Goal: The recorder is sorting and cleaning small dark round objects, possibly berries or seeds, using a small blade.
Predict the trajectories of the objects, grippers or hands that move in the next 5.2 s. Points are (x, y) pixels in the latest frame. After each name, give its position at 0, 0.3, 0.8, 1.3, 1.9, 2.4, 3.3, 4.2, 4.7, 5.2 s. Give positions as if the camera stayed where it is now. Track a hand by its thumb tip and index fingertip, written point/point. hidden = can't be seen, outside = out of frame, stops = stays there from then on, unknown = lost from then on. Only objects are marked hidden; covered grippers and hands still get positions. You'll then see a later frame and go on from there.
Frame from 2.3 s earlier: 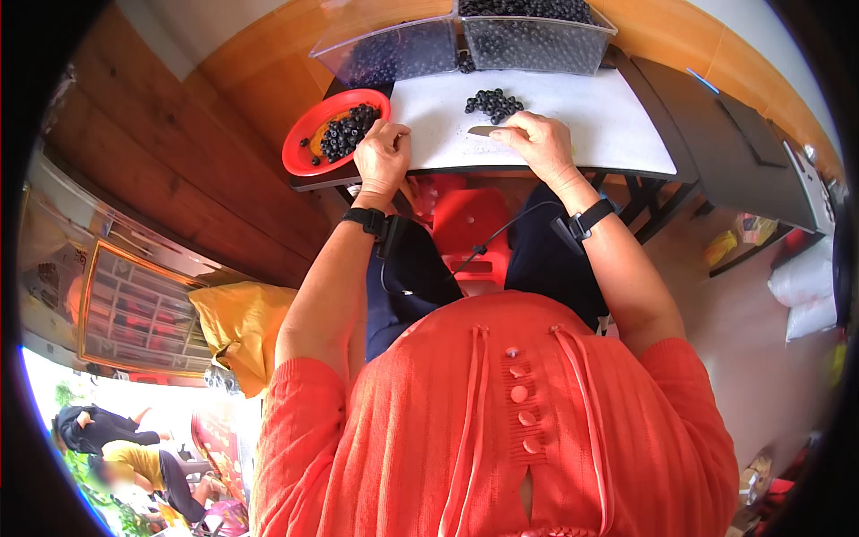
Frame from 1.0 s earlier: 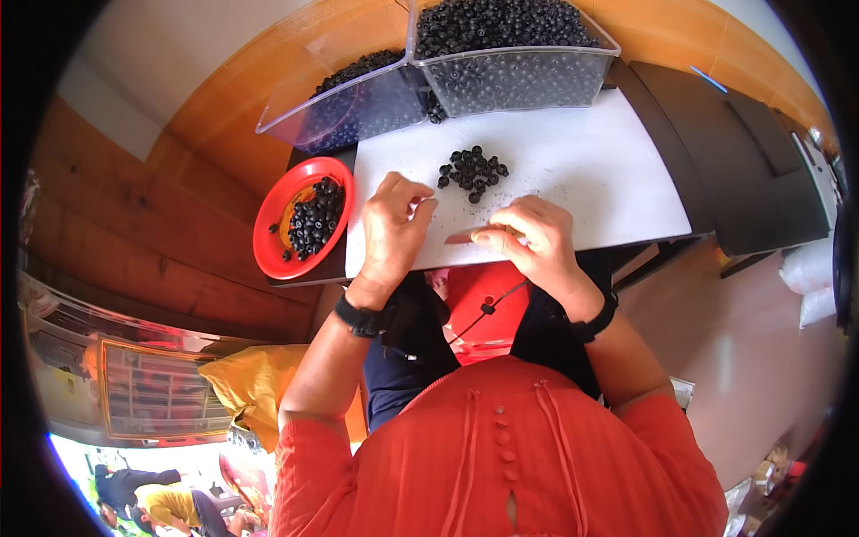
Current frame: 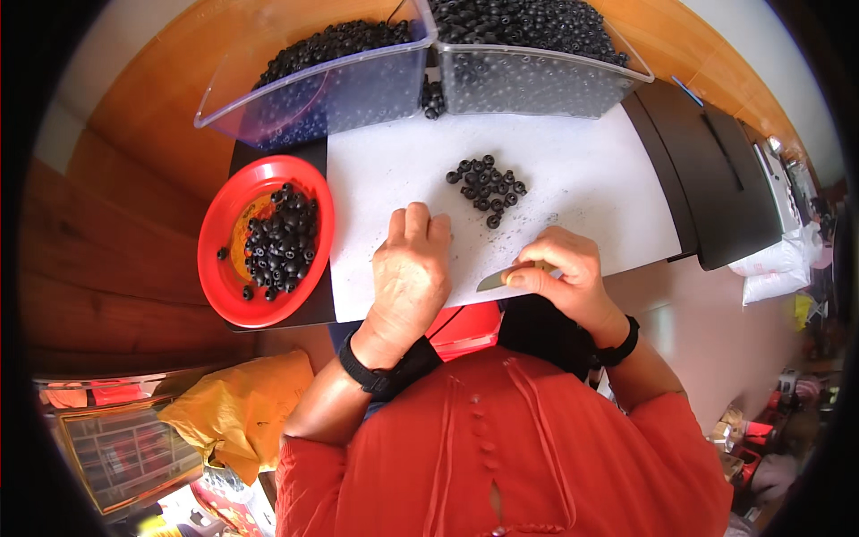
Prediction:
small metal blade: (498, 279) (494, 266) (484, 270) (472, 227) (469, 236) (474, 228) (472, 234) (474, 235) (471, 243) (484, 247)
small black bead: hidden hidden hidden (441, 236) (448, 238) (452, 236) (449, 241) (449, 241) (448, 242) (423, 248)
left hand: (439, 241)/(441, 225) (438, 238)/(437, 224) (432, 238)/(430, 229) (441, 243)/(445, 230) (442, 240)/(455, 221) (448, 241)/(460, 217) (447, 245)/(464, 224) (444, 244)/(460, 219) (445, 246)/(461, 229) (418, 254)/(432, 232)
right hand: (507, 276)/(521, 266) (505, 267)/(519, 261) (497, 269)/(516, 260) (486, 236)/(500, 241) (486, 239)/(499, 240) (492, 232)/(505, 234) (489, 238)/(504, 240) (491, 236)/(504, 238) (488, 242)/(504, 242) (500, 248)/(514, 243)

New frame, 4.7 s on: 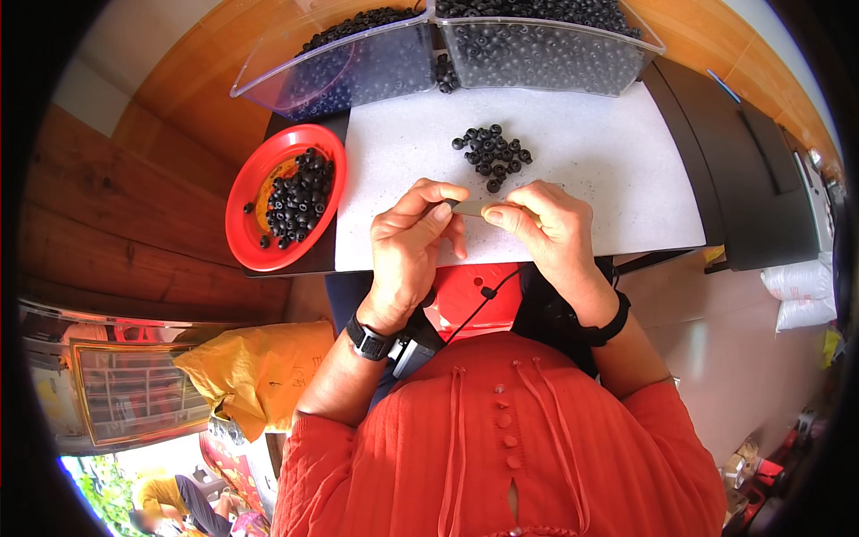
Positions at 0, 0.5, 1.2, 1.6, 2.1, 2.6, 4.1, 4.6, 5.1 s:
small metal blade: (474, 208) (486, 212) (484, 205) (547, 152) (514, 172) (505, 177) (501, 186) (497, 178) (499, 185)
pile of black beads: (493, 153) (493, 153) (493, 153) (501, 154) (469, 167) (440, 174) stops
small black bead: (450, 204) (420, 205) hidden hidden hidden hidden hidden hidden hidden
left hand: (446, 208)/(463, 192) (416, 212)/(429, 190) (361, 201)/(357, 182) (515, 182)/(504, 132) (475, 197)/(474, 173) (423, 217)/(417, 196) (414, 217)/(415, 208) (428, 213)/(416, 202) (421, 211)/(415, 203)
right hand: (490, 207)/(509, 209) (501, 213)/(518, 211) (504, 206)/(514, 208) (556, 165)/(557, 170) (532, 180)/(538, 181) (527, 184)/(535, 184) (520, 190)/(532, 190) stops

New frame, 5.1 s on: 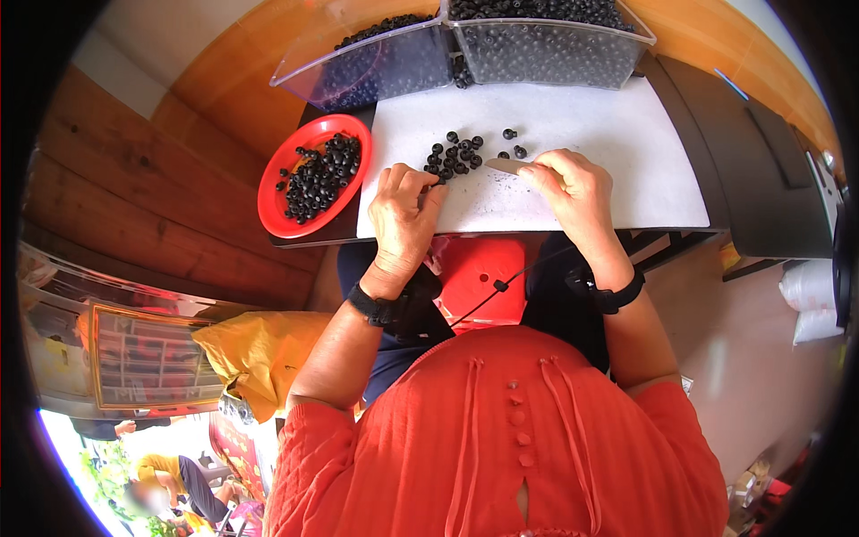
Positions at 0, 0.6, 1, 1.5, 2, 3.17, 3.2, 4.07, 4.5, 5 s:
small metal blade: (507, 165) (506, 173) (505, 179) (507, 174) (484, 176) (482, 181) (482, 181) (479, 195) (479, 185) (487, 192)
small black bead: (439, 183) (438, 183) (444, 185) (457, 183) (466, 184) (457, 187) (457, 188) (454, 191) (454, 189) (353, 164)
left hand: (438, 191)/(433, 183) (437, 191)/(433, 183) (441, 196)/(443, 183) (457, 191)/(461, 180) (459, 187)/(468, 173) (453, 192)/(463, 171) (453, 193)/(463, 171) (452, 195)/(465, 179) (451, 194)/(464, 177) (356, 175)/(361, 158)
right hand: (524, 167)/(536, 169) (523, 174)/(537, 175) (523, 178)/(538, 180) (518, 176)/(532, 176) (497, 179)/(512, 179) (495, 187)/(515, 182) (495, 187)/(515, 182) (495, 198)/(514, 191) (495, 190)/(515, 187) (503, 194)/(518, 192)

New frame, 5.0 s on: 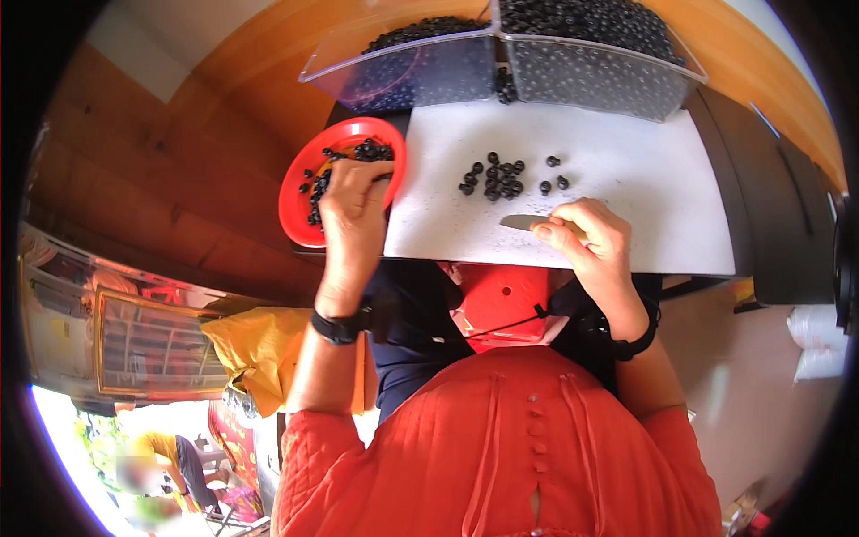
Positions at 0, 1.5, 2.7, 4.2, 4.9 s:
small metal blade: (523, 222) (524, 202) (523, 208) (528, 217) (524, 222)
small black bead: hidden (473, 206) (499, 212) hidden hidden
small black bead: hidden (467, 169) (467, 169) (467, 169) (457, 187)
left hand: (387, 187)/(393, 171) (469, 214)/(476, 199) (494, 219)/(506, 201) (362, 185)/(366, 168) (457, 199)/(458, 182)
right hand: (540, 225)/(555, 224) (541, 208)/(555, 212) (541, 212)/(557, 217) (549, 217)/(558, 220) (544, 221)/(557, 224)

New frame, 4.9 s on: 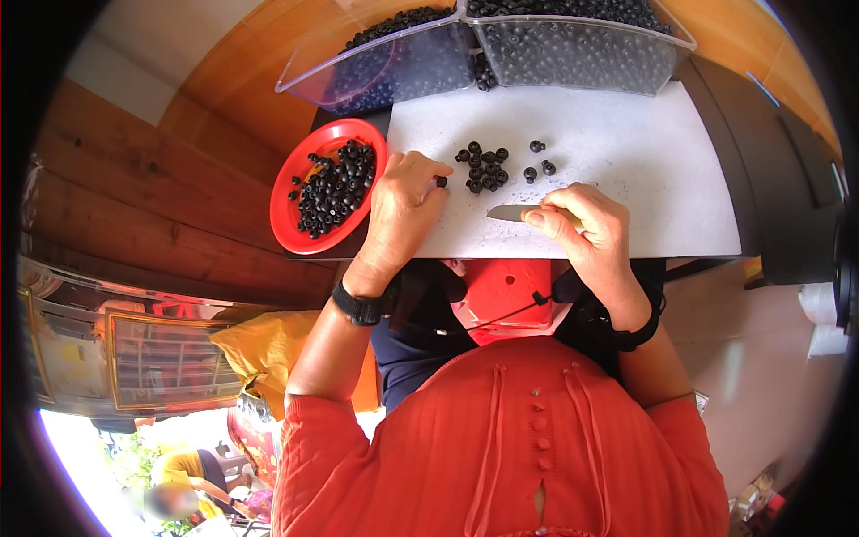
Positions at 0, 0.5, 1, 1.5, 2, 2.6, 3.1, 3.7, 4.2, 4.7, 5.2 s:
small black bead: (440, 181) (437, 182) (455, 194) (478, 204) (483, 206) (485, 207) (486, 207) (357, 179) hidden hidden hidden
small black bead: hidden hidden hidden hidden hidden hidden hidden hidden (473, 186) (469, 195) (484, 203)
left hand: (444, 193)/(443, 175) (445, 193)/(434, 176) (452, 203)/(457, 188) (477, 211)/(489, 189) (482, 212)/(495, 186) (484, 209)/(500, 187) (482, 205)/(498, 189) (359, 188)/(360, 170) (477, 192)/(469, 179) (463, 204)/(467, 189) (480, 212)/(491, 194)

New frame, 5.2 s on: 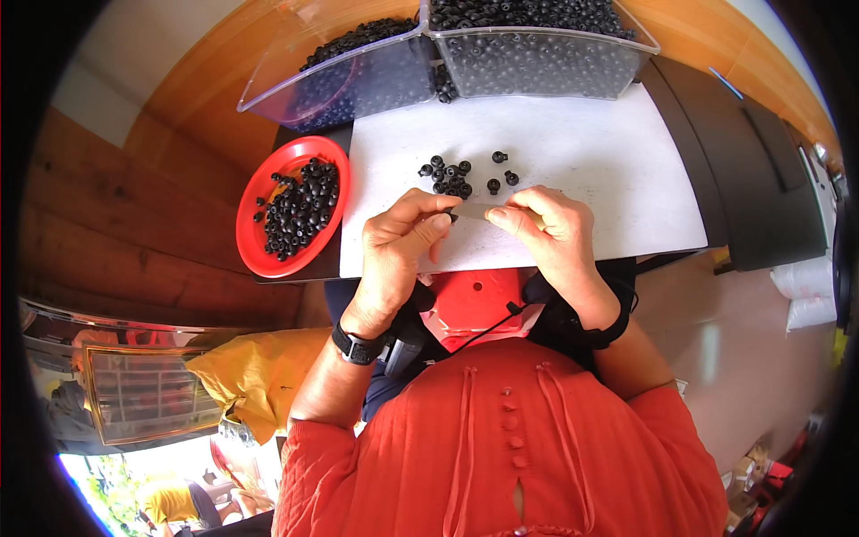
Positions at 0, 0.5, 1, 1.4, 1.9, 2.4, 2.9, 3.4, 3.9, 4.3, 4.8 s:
small black bead: (451, 216) (451, 217) (451, 218) (451, 218) (449, 220) (450, 221) (429, 208) hidden hidden hidden hidden
small black bead: hidden hidden hidden hidden hidden hidden hidden (442, 187) (428, 199) (420, 198) (412, 193)
left hand: (447, 226)/(457, 207) (448, 224)/(458, 203) (451, 226)/(462, 202) (450, 227)/(462, 202) (447, 226)/(461, 207) (447, 224)/(460, 209) (421, 216)/(434, 196) (383, 201)/(384, 184) (417, 212)/(428, 194) (420, 198)/(415, 193) (409, 195)/(404, 195)

